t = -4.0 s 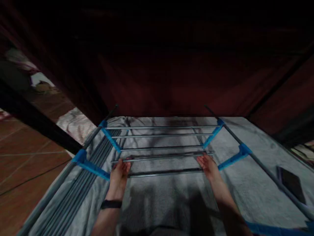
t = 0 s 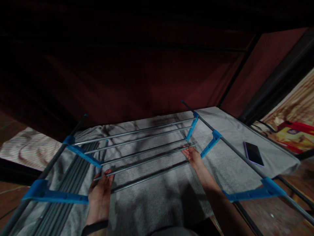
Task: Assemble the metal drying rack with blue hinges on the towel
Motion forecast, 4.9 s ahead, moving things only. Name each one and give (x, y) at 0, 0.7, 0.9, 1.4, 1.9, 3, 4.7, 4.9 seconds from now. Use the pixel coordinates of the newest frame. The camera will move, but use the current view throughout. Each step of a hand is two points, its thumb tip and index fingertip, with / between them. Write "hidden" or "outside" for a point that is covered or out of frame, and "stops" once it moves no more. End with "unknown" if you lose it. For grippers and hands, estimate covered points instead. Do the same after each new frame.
left hand: (107, 176)/(100, 176) (107, 175)/(105, 173) (113, 172)/(111, 171) (115, 170)/(114, 171) (115, 170)/(114, 170) (115, 172)/(115, 169) stops

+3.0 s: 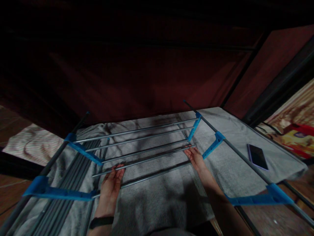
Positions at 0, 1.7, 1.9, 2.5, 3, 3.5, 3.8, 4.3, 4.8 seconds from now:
gray metal rod: (153, 158) (152, 158) (152, 158) (151, 158) (150, 158) (149, 156) (148, 155) stops
left hand: (116, 170)/(116, 167) (116, 170)/(116, 168) (116, 171)/(116, 168) (115, 170)/(114, 168) (111, 170)/(110, 168) (110, 172)/(109, 171) (111, 172)/(110, 171) (112, 171)/(112, 169) (111, 169)/(111, 167)

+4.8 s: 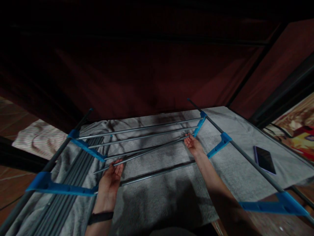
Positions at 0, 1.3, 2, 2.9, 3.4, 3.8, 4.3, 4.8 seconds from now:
gray metal rod: (150, 151) (156, 153) (155, 158) (137, 153) (113, 128) (160, 97) (159, 158) (156, 161)
left hand: (113, 166)/(113, 164) (118, 161)/(117, 160) (137, 161)/(134, 163) (157, 155)/(154, 154) (141, 148)/(137, 141) (146, 149)/(148, 144) (147, 164)/(155, 156) (143, 168)/(149, 163)
right hand: (188, 135)/(190, 135) (188, 148)/(189, 146) (184, 154)/(186, 152) (173, 157)/(176, 156) (170, 166)/(170, 164) (172, 165)/(173, 162) (174, 159)/(176, 156) (180, 156)/(182, 156)

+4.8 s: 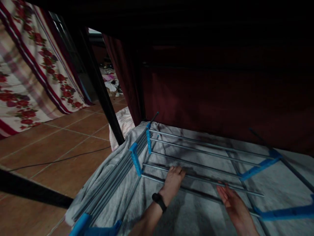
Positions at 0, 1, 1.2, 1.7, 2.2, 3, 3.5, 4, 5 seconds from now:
left hand: (179, 176)/(185, 174) (171, 173)/(173, 172) (170, 172)/(173, 171) (171, 171)/(171, 170) (165, 167)/(167, 166) (155, 161)/(152, 157) (156, 161)/(153, 160) (158, 162)/(155, 160) (161, 163)/(158, 162)
right hand: (224, 188)/(226, 188) (234, 187)/(239, 188) (235, 187)/(241, 189) (241, 186)/(247, 192) (242, 185)/(247, 191) (246, 193)/(248, 192) (248, 194)/(247, 194) unknown

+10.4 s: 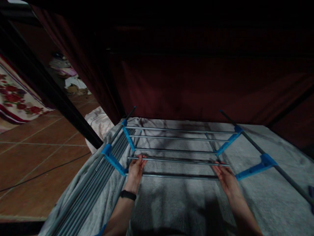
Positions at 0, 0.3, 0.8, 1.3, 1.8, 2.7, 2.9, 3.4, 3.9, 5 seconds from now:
gray metal rod: (177, 161) (176, 161) (175, 158) (175, 158) (176, 159) (176, 158) (176, 158) (173, 155) (174, 159) (172, 155)
left hand: (142, 156)/(139, 157) (142, 156)/(138, 157) (139, 156)/(136, 157) (139, 157)/(136, 157) (140, 157)/(137, 157) (137, 152)/(135, 154) (134, 154)/(132, 153) unknown

